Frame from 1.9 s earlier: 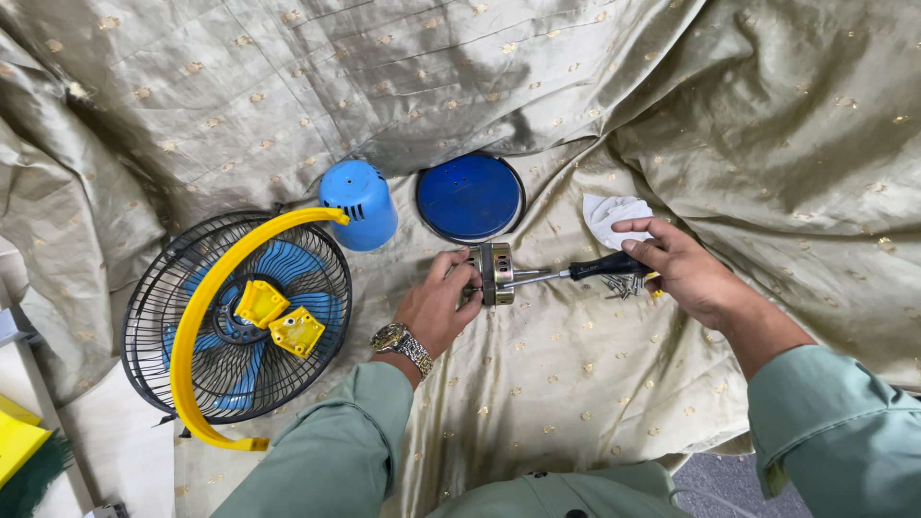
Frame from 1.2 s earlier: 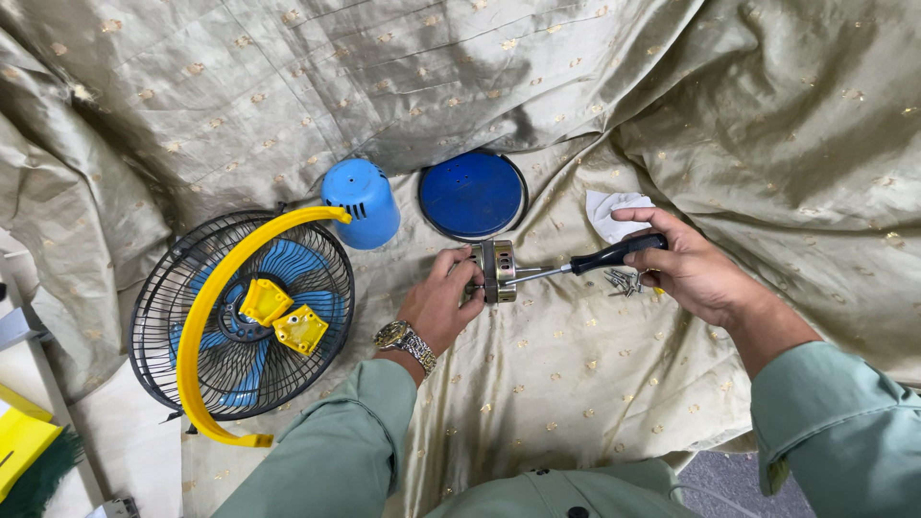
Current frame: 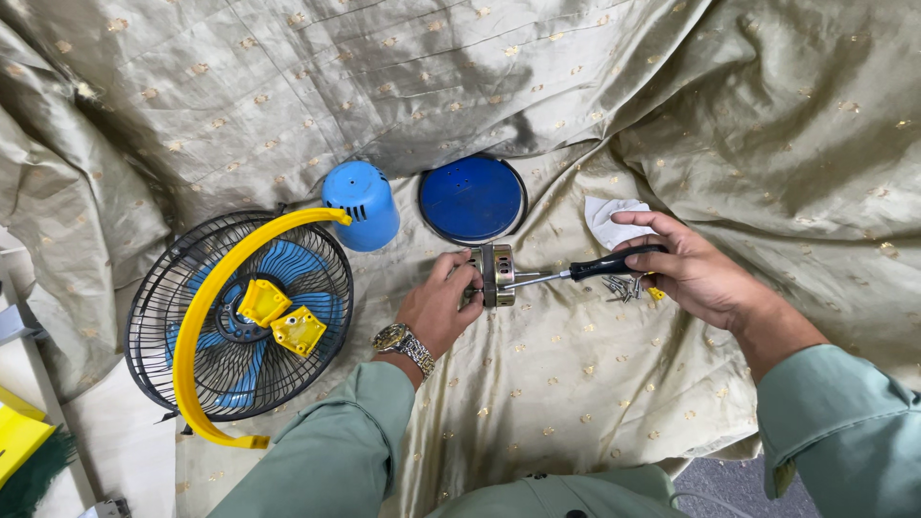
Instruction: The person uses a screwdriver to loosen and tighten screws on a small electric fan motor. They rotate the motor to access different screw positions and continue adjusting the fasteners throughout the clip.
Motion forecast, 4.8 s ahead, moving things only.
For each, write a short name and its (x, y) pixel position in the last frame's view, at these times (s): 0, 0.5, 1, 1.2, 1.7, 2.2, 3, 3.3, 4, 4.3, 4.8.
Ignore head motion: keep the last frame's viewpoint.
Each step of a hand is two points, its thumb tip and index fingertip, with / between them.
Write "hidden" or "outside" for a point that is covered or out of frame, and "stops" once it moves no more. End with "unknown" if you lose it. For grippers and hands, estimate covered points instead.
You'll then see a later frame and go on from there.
right hand: (634, 258)/(617, 223) (632, 261)/(617, 224) (633, 236)/(610, 242) (636, 261)/(621, 234) (634, 253)/(615, 242) (635, 246)/(612, 257) (627, 247)/(626, 242) (639, 242)/(624, 264) (633, 245)/(631, 254) (636, 259)/(623, 234) (635, 252)/(623, 224)

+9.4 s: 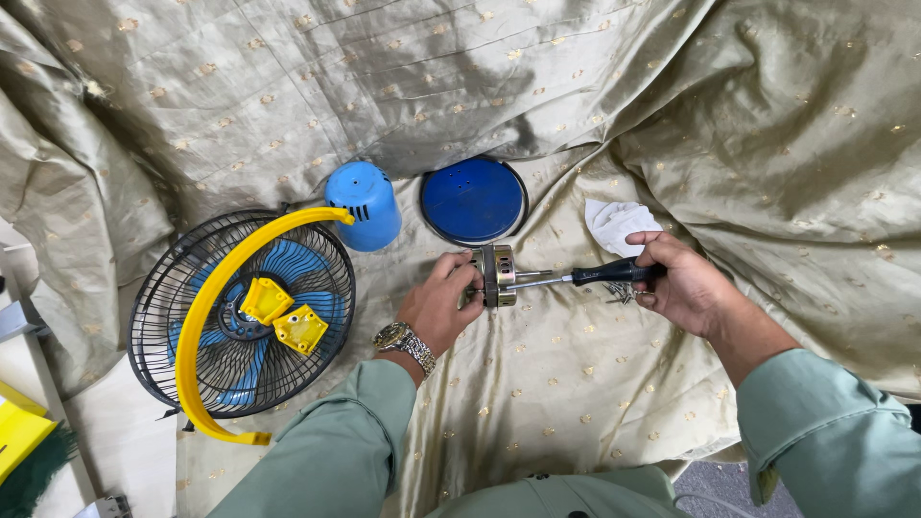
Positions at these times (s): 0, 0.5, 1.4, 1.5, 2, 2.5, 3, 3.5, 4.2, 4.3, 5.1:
right hand: (643, 256)/(631, 241) (640, 259)/(632, 227) (638, 247)/(618, 259) (632, 247)/(611, 262) (634, 245)/(616, 250) (640, 245)/(618, 257) (633, 252)/(622, 245) (633, 250)/(620, 250) (632, 249)/(618, 250) (634, 253)/(622, 236) (632, 256)/(616, 248)

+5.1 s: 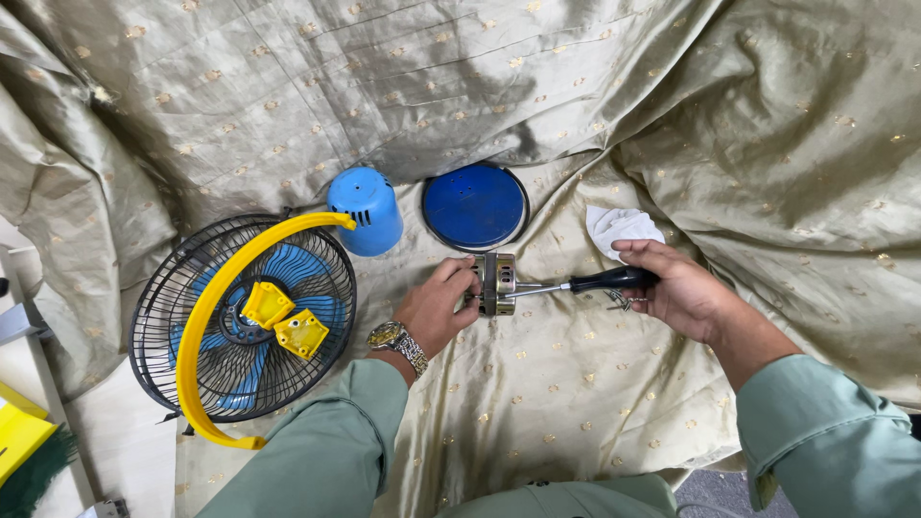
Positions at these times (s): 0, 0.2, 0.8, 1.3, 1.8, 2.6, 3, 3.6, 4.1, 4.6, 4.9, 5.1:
right hand: (632, 261)/(616, 252) (629, 268)/(615, 249) (637, 265)/(621, 238) (631, 264)/(618, 238) (634, 260)/(620, 264) (645, 271)/(619, 237) (630, 256)/(616, 254) (629, 265)/(612, 249) (629, 267)/(611, 250) (630, 274)/(612, 258) (631, 260)/(613, 261) (630, 270)/(611, 270)

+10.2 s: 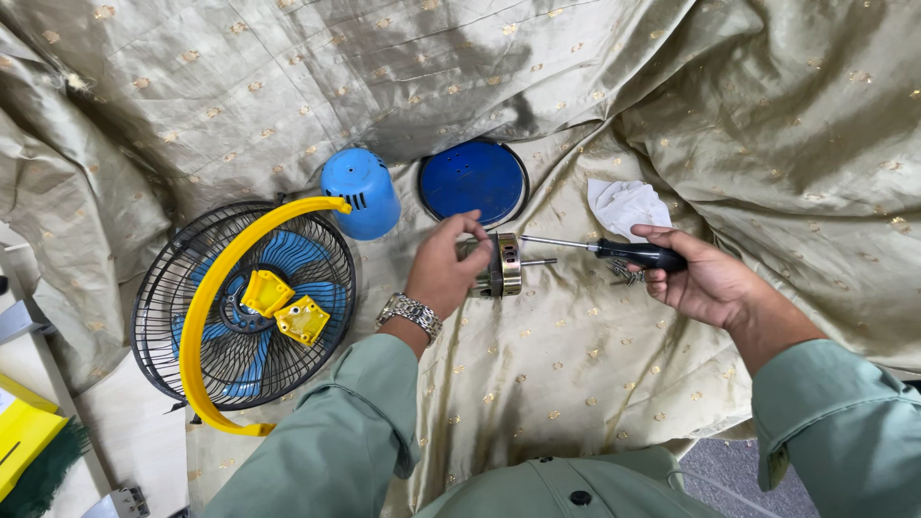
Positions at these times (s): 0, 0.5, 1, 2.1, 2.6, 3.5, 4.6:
black-handled screwdriver: (606, 249) (593, 237) (592, 269) (583, 274) stops
long metal screw: (498, 236) (500, 240) (520, 259) (549, 261) hidden hidden hidden
left hand: (487, 248)/(479, 245) (512, 248)/(511, 246) (526, 261)/(526, 261) (545, 266)/(549, 273) (528, 293)/(519, 244) (512, 305)/(522, 238) (509, 293)/(483, 237)
right hand: (656, 236)/(635, 230) (644, 226)/(623, 226) (599, 304)/(600, 282) (561, 269)/(553, 276) (620, 270)/(625, 266) (599, 261)/(605, 250) (515, 292)/(523, 240)

